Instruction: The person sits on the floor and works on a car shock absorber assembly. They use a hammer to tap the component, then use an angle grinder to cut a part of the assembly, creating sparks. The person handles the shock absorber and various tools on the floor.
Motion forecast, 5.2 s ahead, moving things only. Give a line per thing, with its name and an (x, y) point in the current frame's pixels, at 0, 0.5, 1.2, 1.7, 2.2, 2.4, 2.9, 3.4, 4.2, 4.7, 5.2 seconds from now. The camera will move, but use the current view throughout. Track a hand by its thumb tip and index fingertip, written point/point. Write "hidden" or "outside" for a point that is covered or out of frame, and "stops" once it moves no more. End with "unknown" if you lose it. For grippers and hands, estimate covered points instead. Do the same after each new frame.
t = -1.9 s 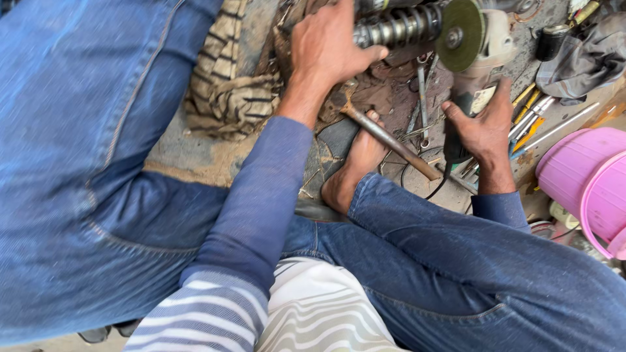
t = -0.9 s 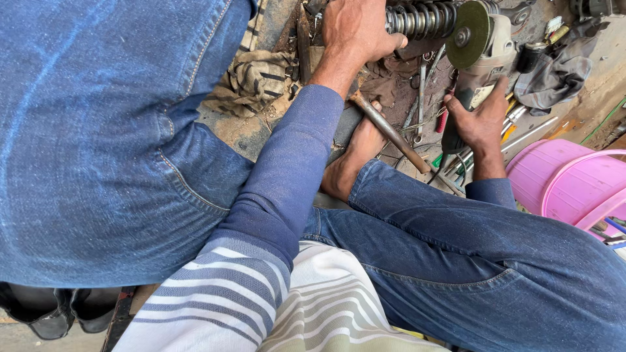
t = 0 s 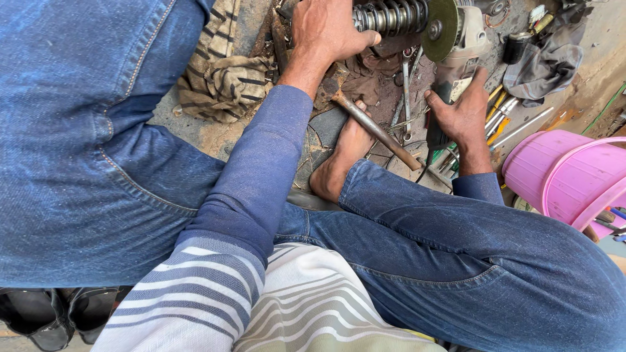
angle grinder: (454, 63) (453, 62) (452, 66) (451, 66) (456, 67) (457, 62) (455, 61) (449, 60) (442, 57) (444, 53) (438, 53)
coil-spring shock absorber: (399, 16) (397, 15) (394, 16) (391, 16) (390, 19) (388, 21) (381, 22) (373, 26) (363, 17) stops
left hand: (375, 38)/outside (376, 35)/(351, 4) (373, 37)/outside (372, 36)/(346, 0) (344, 37)/(338, 10) (337, 38)/(330, 25) (326, 42)/(324, 20) (322, 54)/(312, 8) (328, 50)/(305, 20) (326, 46)/(303, 27) unknown
right hand: (429, 93)/(468, 71) (427, 94)/(466, 71) (428, 98)/(463, 78) (426, 98)/(462, 77) (432, 98)/(465, 74) (432, 95)/(467, 69) (431, 98)/(464, 71) (431, 97)/(461, 69) (422, 95)/(455, 64) (422, 90)/(456, 58) (420, 89)/(451, 60)

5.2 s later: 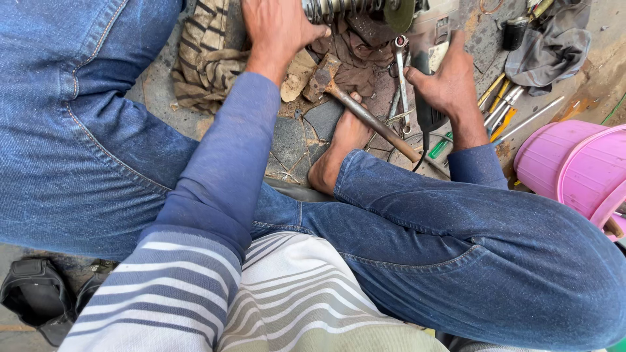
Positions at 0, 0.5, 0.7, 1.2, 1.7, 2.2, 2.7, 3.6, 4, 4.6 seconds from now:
angle grinder: (428, 34) (431, 30) (437, 32) (477, 54) (497, 77) (537, 93) (529, 103) (457, 49) (456, 30) (452, 18)
coil-spring shock absorber: (355, 0) outside outside outside outside outside outside outside outside outside
rusty hammer: (368, 117) (368, 117) (368, 117) (368, 117) (368, 117) (375, 114) (383, 93) (369, 95) stops
right hand: (411, 72)/(444, 41) (409, 69)/(443, 41) (413, 69)/(448, 36) (509, 71)/(454, 57) (523, 91)/(461, 76) (583, 119)/(522, 92) (575, 123)/(524, 89) (439, 78)/(454, 50) (438, 67)/(462, 34) (434, 57)/(470, 16)

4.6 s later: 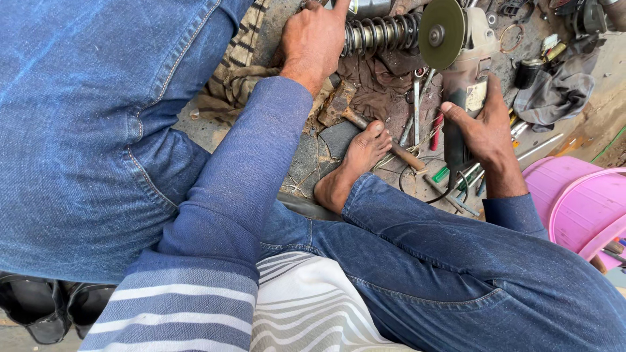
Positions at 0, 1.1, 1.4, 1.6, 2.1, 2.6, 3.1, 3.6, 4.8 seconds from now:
angle grinder: (464, 73) (462, 67) (463, 65) (462, 64) (462, 65) (464, 60) (463, 56) (462, 57) (467, 55)
coil-spring shock absorber: (385, 34) (390, 27) (390, 26) (388, 25) (388, 26) (388, 25) (387, 24) (387, 25) (392, 21)
left hand: (317, 44)/outside (328, 34)/outside (328, 35)/outside (327, 36)/outside (327, 41)/outside (325, 38)/outside (322, 40)/outside (323, 35)/outside (325, 29)/outside
right hand: (444, 109)/(479, 73) (438, 105)/(488, 69) (438, 104)/(487, 67) (438, 103)/(489, 66) (440, 104)/(477, 68) (447, 99)/(484, 56) (447, 102)/(485, 58) (443, 102)/(480, 64) (448, 99)/(480, 57)

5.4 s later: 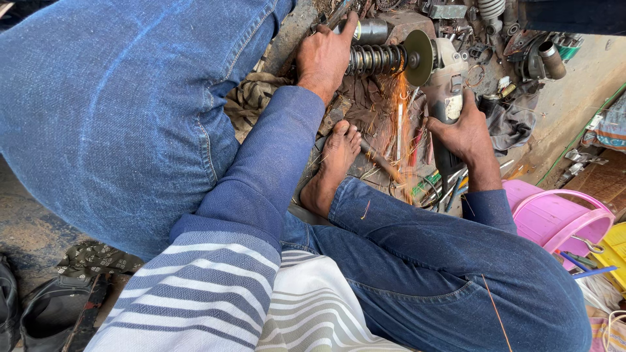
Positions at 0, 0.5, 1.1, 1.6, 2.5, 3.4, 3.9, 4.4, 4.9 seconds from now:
angle grinder: (445, 86) (447, 86) (446, 85) (445, 84) (445, 85) (459, 102) (447, 110) stops
left hand: (328, 52)/(352, 10) (329, 49)/(351, 10) (328, 49)/(350, 11) (327, 48)/(351, 11) (325, 52)/(348, 11) (318, 60)/(341, 11) (314, 73)/(322, 25) (310, 73)/(324, 20) (314, 72)/(324, 32)
right hand: (432, 124)/(461, 92) (432, 123)/(461, 91) (433, 123)/(464, 89) (431, 122)/(457, 90) (431, 123)/(460, 90) (433, 130)/(454, 106) (424, 141)/(452, 113) stops

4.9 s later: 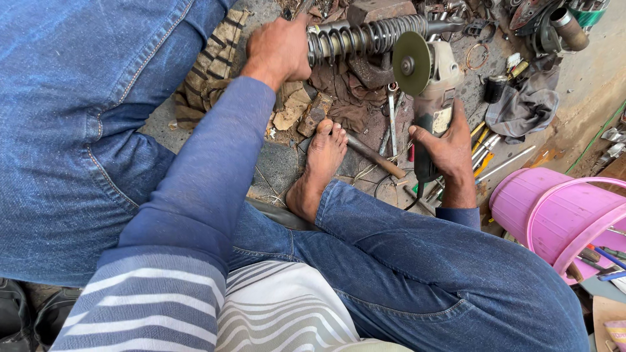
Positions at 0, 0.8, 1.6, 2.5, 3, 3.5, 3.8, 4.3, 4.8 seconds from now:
angle grinder: (433, 94) (429, 75) (429, 69) (430, 63) stops
left hand: (291, 68)/(297, 22) (306, 63)/(295, 12) (313, 60)/outside (314, 60)/outside stops
right hand: (410, 131)/(441, 95) (407, 113)/(443, 76) (410, 109)/(441, 73) (412, 102)/(437, 72) (410, 102)/(439, 70) (411, 103)/(442, 70) stops

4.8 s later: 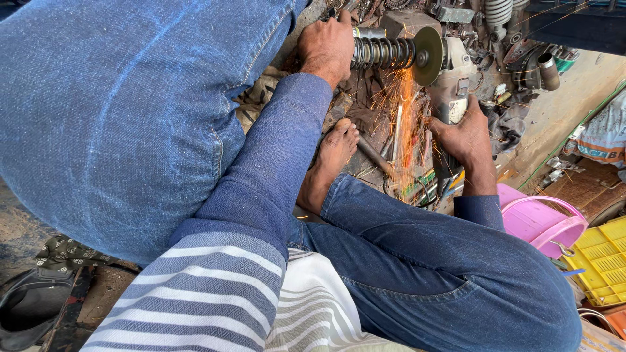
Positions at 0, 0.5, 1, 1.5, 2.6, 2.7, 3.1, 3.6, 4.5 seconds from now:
angle grinder: (450, 88) (451, 86) (451, 86) (451, 87) (463, 95) (470, 102) (464, 112) (452, 112) (446, 105)
left hand: (340, 70)/(336, 17) (340, 68)/(337, 16) (339, 68)/(336, 15) (339, 66)/(336, 13) (331, 65)/(333, 18) (331, 67)/(333, 22) (323, 58)/(336, 22) (337, 23)/(343, 3) (317, 70)/(315, 49)
right hand: (431, 121)/(457, 98) (433, 121)/(460, 96) (433, 122)/(460, 96) (432, 121)/(460, 96) (438, 126)/(455, 103) (444, 130)/(459, 109) (439, 136)/(457, 112) (430, 138)/(446, 118) (425, 133)/(444, 107)

